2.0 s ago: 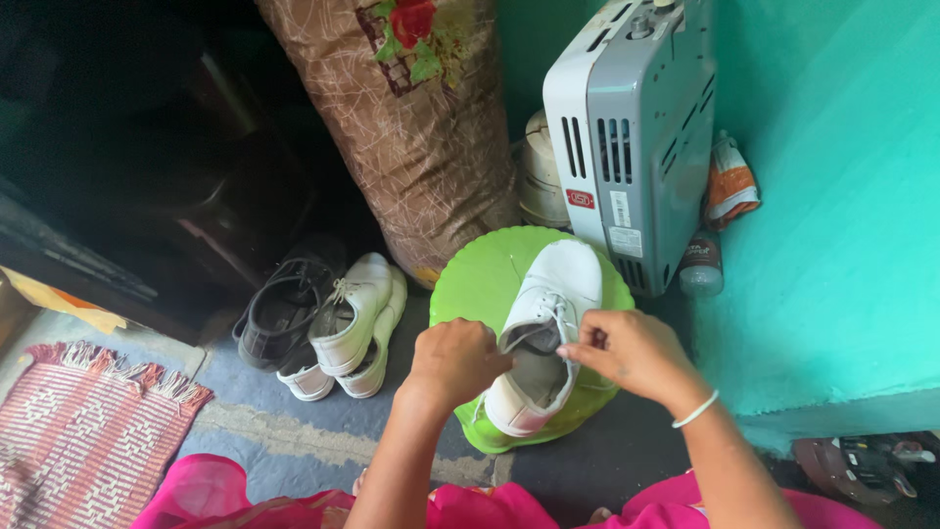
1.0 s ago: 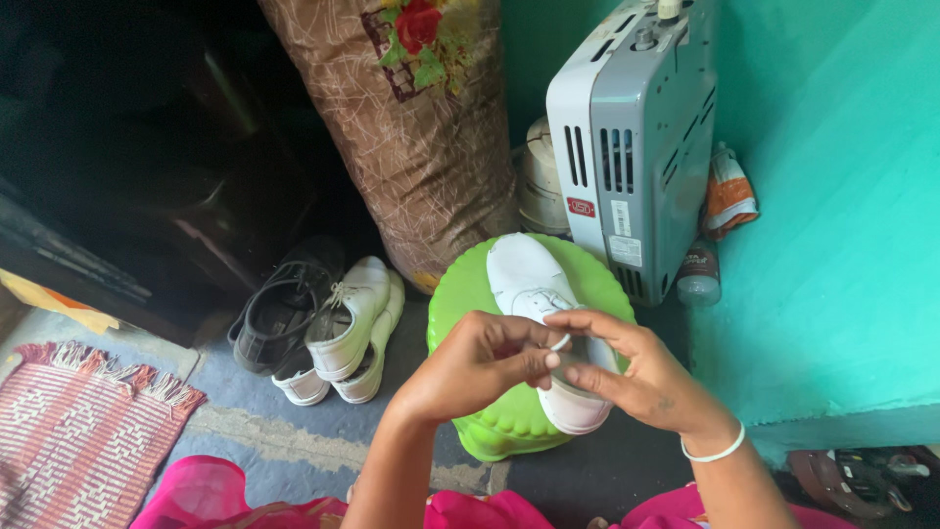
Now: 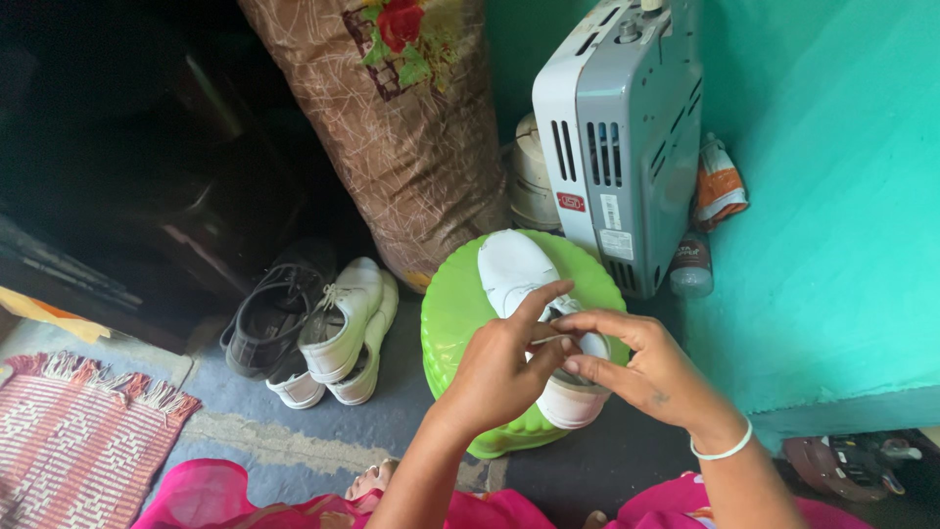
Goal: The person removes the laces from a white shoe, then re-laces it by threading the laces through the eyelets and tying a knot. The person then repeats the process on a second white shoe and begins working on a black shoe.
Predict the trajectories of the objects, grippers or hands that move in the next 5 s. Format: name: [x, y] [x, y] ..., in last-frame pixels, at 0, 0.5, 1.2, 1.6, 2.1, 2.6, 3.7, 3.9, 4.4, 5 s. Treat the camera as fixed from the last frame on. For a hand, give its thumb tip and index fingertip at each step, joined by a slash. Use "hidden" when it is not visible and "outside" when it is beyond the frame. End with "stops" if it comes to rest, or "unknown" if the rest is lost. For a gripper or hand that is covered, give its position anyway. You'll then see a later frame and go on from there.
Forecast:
white shoelace: [560, 332] [555, 336] [560, 322] [543, 317] [565, 309] [543, 355] [554, 313] [553, 313] [554, 313] [568, 318]
left hand: [563, 350]/[565, 281] [563, 349]/[574, 305] [558, 339]/[559, 321] [569, 327]/[557, 275] [582, 354]/[585, 337] [518, 295]/[539, 314] [519, 325]/[524, 307] [516, 325]/[524, 307] [518, 327]/[521, 307] [533, 335]/[533, 308]
right hand: [575, 364]/[560, 328] [574, 357]/[565, 343] [580, 342]/[575, 333] [555, 360]/[547, 283] [537, 388]/[535, 308] [556, 377]/[538, 349] [573, 339]/[564, 339] [568, 338]/[563, 334] [559, 357]/[563, 341] [560, 328]/[547, 324]

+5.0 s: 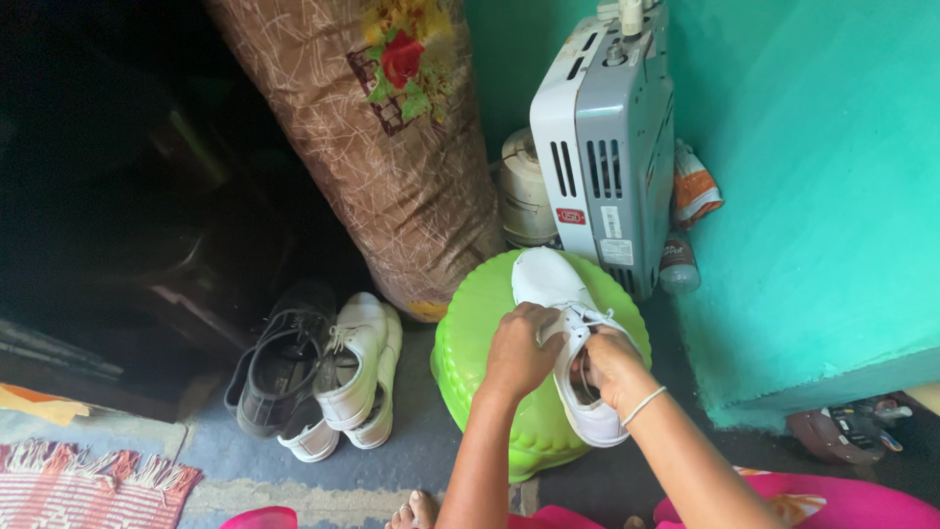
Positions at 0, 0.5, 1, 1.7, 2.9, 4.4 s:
white shoelace: [583, 319] [582, 316] [579, 317] [561, 305] [533, 326] [578, 320]
left hand: [562, 338]/[557, 313] [557, 337]/[556, 313] [558, 332]/[561, 311] [501, 269]/[505, 270] [446, 289]/[438, 265] [579, 333]/[569, 338]
right hand: [577, 330]/[565, 328] [581, 318]/[578, 321] [575, 326]/[578, 322] [580, 363]/[581, 341] [584, 347]/[582, 324] [595, 310]/[592, 332]

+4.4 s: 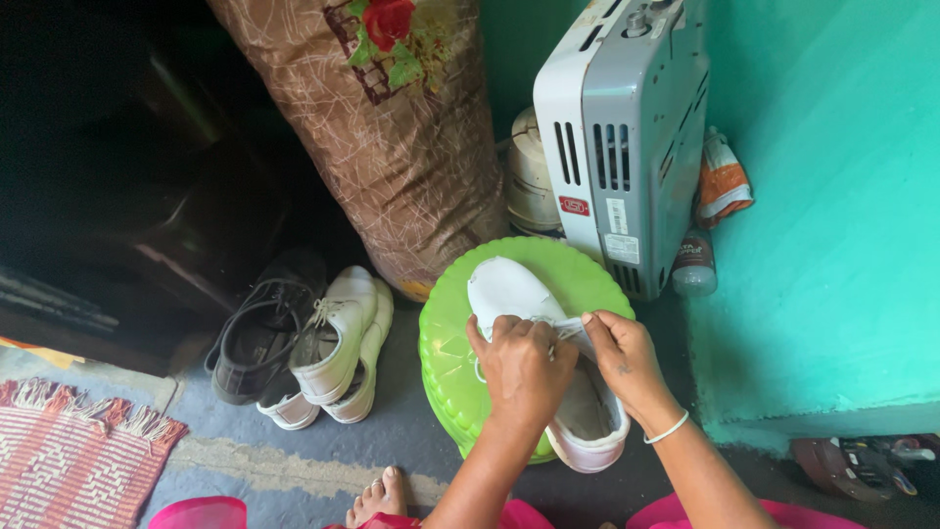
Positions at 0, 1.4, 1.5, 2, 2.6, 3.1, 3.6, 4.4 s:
white sneaker: [551, 360] [551, 360] [551, 361] [554, 361] [558, 363] [556, 364] [578, 362] [572, 362]
white shoelace: [562, 329] [548, 331] [548, 334] [551, 334] [569, 324] [604, 321] [615, 334] [572, 338]
left hand: [563, 343]/[551, 347] [556, 348]/[551, 340] [556, 347]/[549, 342] [550, 350]/[549, 340] [570, 368]/[551, 336] [554, 383]/[529, 323] [563, 371]/[560, 340] [546, 340]/[547, 336]
right hand: [585, 317]/[581, 341] [567, 349]/[573, 338] [565, 354]/[572, 343] [575, 359]/[566, 347] [607, 314]/[599, 314] [850, 271]/[839, 276] [833, 292]/[843, 286] [581, 372]/[578, 372]

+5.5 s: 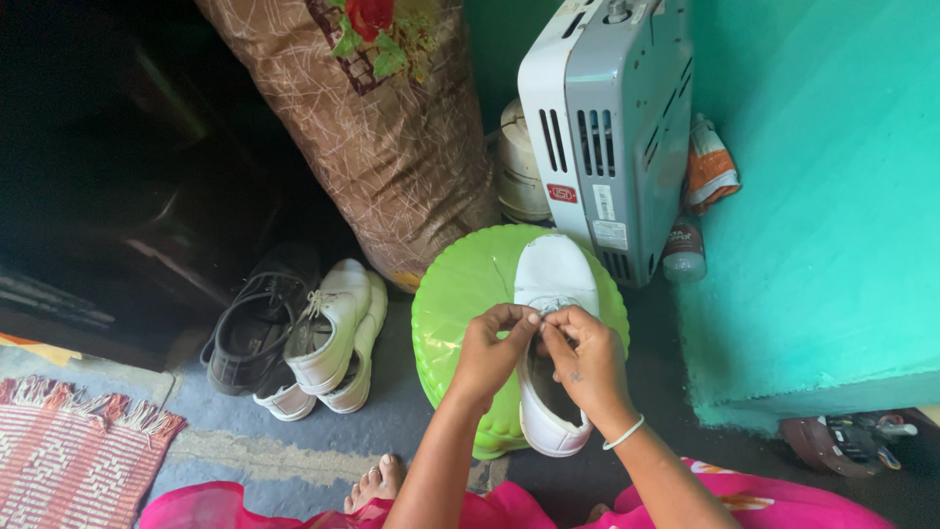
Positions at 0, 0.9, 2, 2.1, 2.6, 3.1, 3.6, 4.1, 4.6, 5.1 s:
white sneaker: [555, 341] [554, 340] [559, 341] [559, 339] [558, 305] [565, 312] [542, 312] [527, 308] [538, 305] [550, 316]
white shoelace: [545, 313] [546, 315] [561, 317] [562, 314] [537, 326] [565, 326] [565, 298] [546, 288] [552, 277] [571, 287]
left hand: [534, 318]/[538, 318] [514, 324]/[511, 297] [552, 349]/[509, 315] [546, 357]/[513, 313] [490, 336]/[499, 298] [514, 326]/[520, 285] [525, 301]/[504, 281] [479, 275]/[475, 284] [462, 204]/[453, 230] [534, 281]/[513, 289]
right hand: [543, 328]/[542, 330] [579, 337]/[584, 333] [588, 378]/[598, 373] [582, 384]/[592, 378] [556, 415]/[564, 409] [563, 399]/[570, 392] [631, 301]/[628, 311] [630, 299]/[642, 305] [671, 247]/[681, 253] [687, 208]/[685, 206]

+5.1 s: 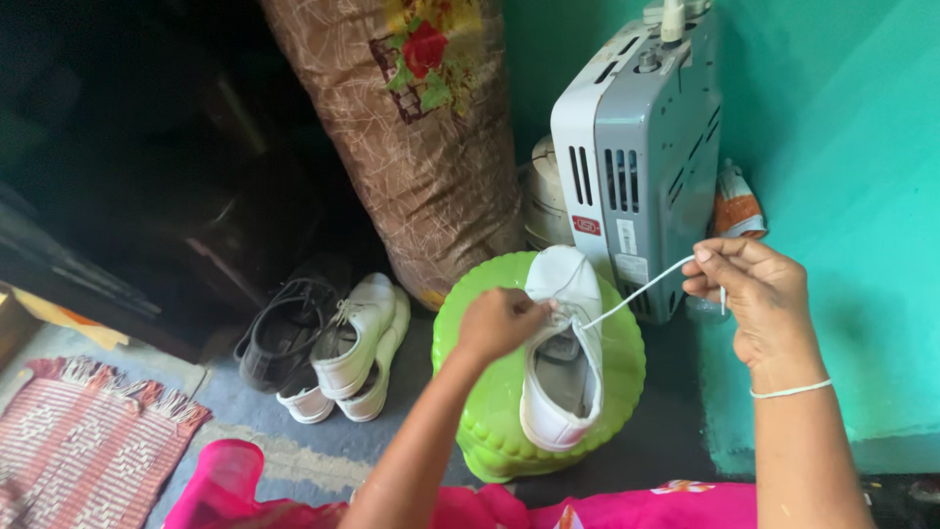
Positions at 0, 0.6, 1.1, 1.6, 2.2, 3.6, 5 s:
white shoelace: [585, 319] [582, 294] [575, 312] [573, 322] [566, 318] [569, 318] [580, 318]
left hand: [549, 310]/[529, 316] [591, 328]/[596, 329] [580, 314]/[574, 328] [569, 319]/[570, 320] [568, 327]/[558, 317] [564, 325]/[567, 310] [559, 316]/[564, 310]
right hand: [703, 254]/[702, 252] [596, 244]/[590, 219] [583, 338]/[580, 318] [577, 359]/[578, 366] [576, 332]/[563, 295] [572, 329]/[575, 317] [665, 313]/[665, 313]

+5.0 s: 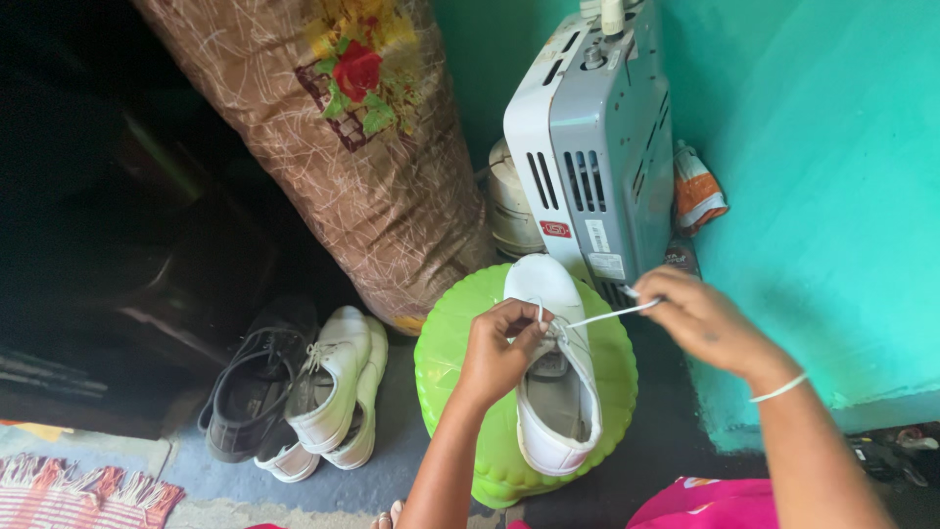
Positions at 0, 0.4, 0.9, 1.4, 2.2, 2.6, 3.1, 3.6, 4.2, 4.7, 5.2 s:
left hand: [542, 326]/[547, 319] [544, 329]/[547, 321] [547, 325]/[549, 321] [526, 329]/[523, 325] [482, 315]/[480, 287] [514, 350]/[517, 339] [508, 351]/[514, 340] [500, 357]/[504, 357] [533, 313]/[542, 318] [552, 326]/[564, 315] [554, 331]/[564, 326]
right hand: [646, 306]/[646, 305] [597, 339]/[582, 317] [593, 332]/[597, 320] [614, 333]/[625, 325] [608, 349]/[601, 335] [584, 352]/[583, 345] [595, 332]/[592, 330] [601, 339]/[599, 340] [595, 330]/[586, 337] [584, 340]/[571, 338] [569, 344]/[577, 333]

